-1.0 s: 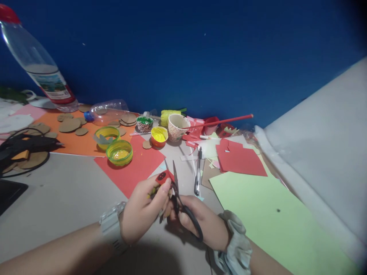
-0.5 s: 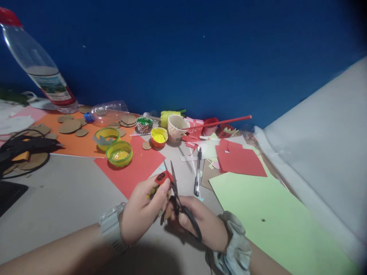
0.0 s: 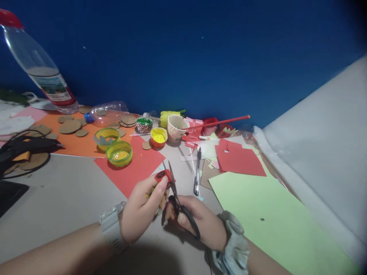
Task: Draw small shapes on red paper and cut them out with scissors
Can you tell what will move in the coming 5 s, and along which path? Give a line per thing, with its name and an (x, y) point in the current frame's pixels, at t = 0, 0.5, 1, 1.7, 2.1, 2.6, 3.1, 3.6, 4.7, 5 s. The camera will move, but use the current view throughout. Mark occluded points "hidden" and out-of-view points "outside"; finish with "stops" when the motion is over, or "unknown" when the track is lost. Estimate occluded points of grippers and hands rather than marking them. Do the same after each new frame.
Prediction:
small red paper piece with a black drawing: (163, 177) (164, 177) (165, 176) (169, 172) (169, 171) (169, 171) (169, 171) stops

